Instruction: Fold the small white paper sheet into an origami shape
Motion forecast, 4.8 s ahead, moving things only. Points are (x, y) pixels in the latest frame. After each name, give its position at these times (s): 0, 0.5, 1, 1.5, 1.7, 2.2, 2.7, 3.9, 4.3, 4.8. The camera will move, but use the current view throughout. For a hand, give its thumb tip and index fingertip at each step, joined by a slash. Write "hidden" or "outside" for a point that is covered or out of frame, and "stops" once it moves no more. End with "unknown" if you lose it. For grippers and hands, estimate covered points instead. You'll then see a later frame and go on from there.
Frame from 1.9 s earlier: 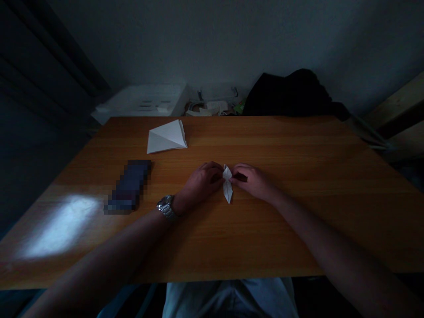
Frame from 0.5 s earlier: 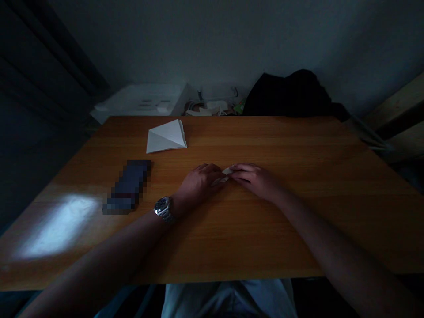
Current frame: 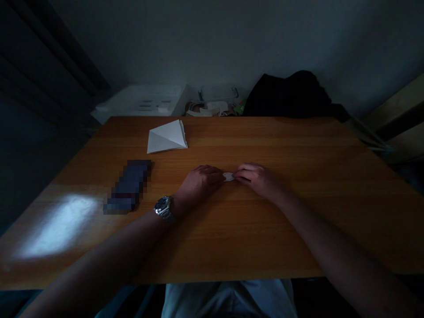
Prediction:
left hand: (223, 183)/(225, 181) (223, 187)/(228, 181) (225, 198)/(233, 182) (224, 198)/(233, 182) (224, 194)/(232, 182) (226, 188)/(228, 183) (224, 183)/(224, 181) (219, 181)/(225, 176) stops
right hand: (236, 178)/(231, 180) (236, 177)/(235, 180) (234, 189)/(227, 171) (234, 193)/(230, 169) (236, 190)/(229, 170) (236, 182)/(231, 181) (236, 178)/(233, 179) (232, 182)/(225, 179) (231, 181)/(226, 181) (231, 180)/(227, 183)

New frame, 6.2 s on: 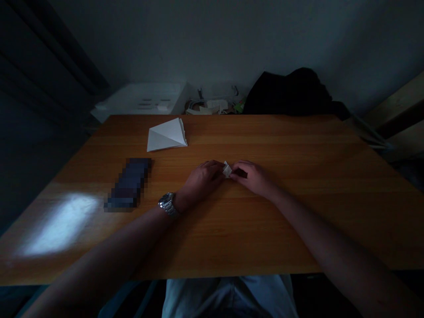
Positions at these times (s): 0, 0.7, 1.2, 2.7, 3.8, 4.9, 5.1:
left hand: (223, 176)/(225, 174) (222, 174)/(221, 171) (224, 177)/(221, 171) (222, 187)/(227, 170) (223, 190)/(226, 172) (219, 176)/(220, 168) (220, 177)/(222, 169)
right hand: (230, 175)/(232, 175) (230, 174)/(225, 172) (228, 181)/(223, 172) (228, 181)/(222, 163) (228, 181)/(220, 166) (229, 180)/(223, 174) (227, 182)/(223, 174)

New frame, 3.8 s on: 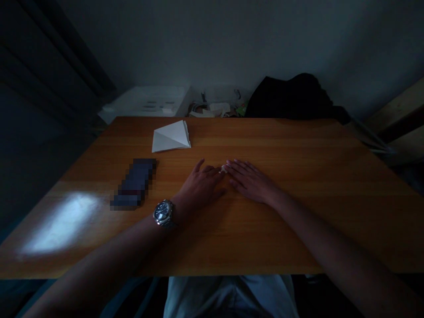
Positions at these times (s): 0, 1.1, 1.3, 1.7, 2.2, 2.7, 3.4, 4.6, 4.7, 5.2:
small folded white paper: (223, 169) (225, 174) (226, 174) (226, 174) (226, 173) (225, 173) (226, 175) (227, 177) stops
left hand: (226, 191)/(228, 173) (222, 177)/(222, 169) (223, 178)/(224, 170) (223, 178)/(225, 168) (222, 179)/(223, 171) (221, 177)/(223, 172) (220, 180)/(229, 175) (222, 175)/(225, 173) stops
right hand: (230, 182)/(223, 167) (231, 181)/(225, 175) (229, 183)/(226, 175) (229, 182)/(228, 171) (231, 181)/(230, 175) (231, 181)/(226, 171) (234, 179)/(228, 175) (232, 178)/(231, 175) (232, 177)/(232, 175) (232, 176)/(233, 178)

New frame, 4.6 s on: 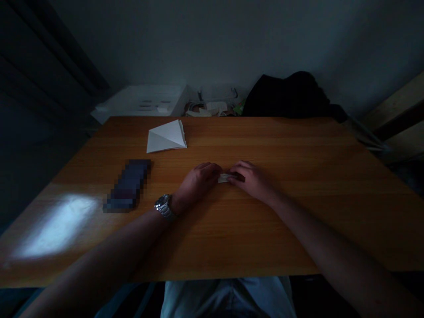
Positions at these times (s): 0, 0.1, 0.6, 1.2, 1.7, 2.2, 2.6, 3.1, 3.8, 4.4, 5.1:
left hand: (218, 176)/(221, 174) (219, 176)/(222, 174) (221, 178)/(221, 178) (220, 176)/(221, 178) (221, 184)/(226, 179) (220, 180)/(223, 179) (219, 178)/(221, 179) (219, 178)/(221, 178) (221, 185)/(227, 177) (225, 191)/(231, 178) (222, 189)/(229, 182)

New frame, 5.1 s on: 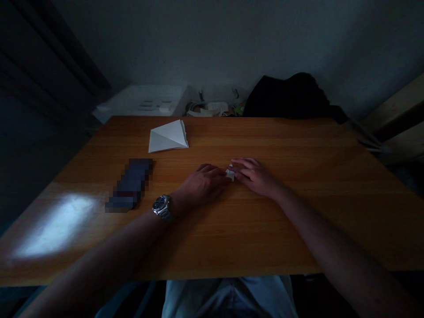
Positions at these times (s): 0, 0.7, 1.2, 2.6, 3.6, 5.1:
left hand: (224, 188)/(231, 182) (225, 178)/(224, 171) (225, 180)/(225, 172) (224, 181)/(226, 168) (224, 181)/(225, 163) (225, 181)/(225, 174)

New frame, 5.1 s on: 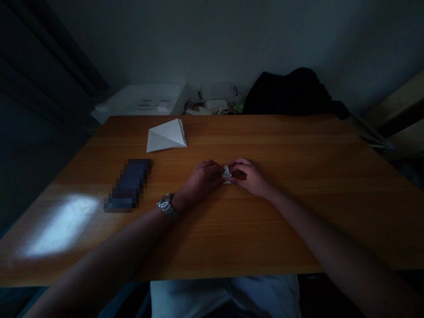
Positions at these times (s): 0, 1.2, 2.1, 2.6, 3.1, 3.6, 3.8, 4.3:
left hand: (224, 180)/(224, 173) (223, 179)/(224, 178) (221, 190)/(228, 182) (219, 189)/(228, 180) (219, 190)/(229, 180) (219, 187)/(223, 181) (218, 185)/(223, 177) (217, 182)/(221, 178)
right hand: (230, 178)/(230, 175) (230, 181)/(230, 181) (235, 183)/(227, 185) (236, 184)/(226, 184) (236, 182)/(226, 182) (236, 182)/(227, 175) (235, 181)/(228, 179) (233, 180)/(228, 181)

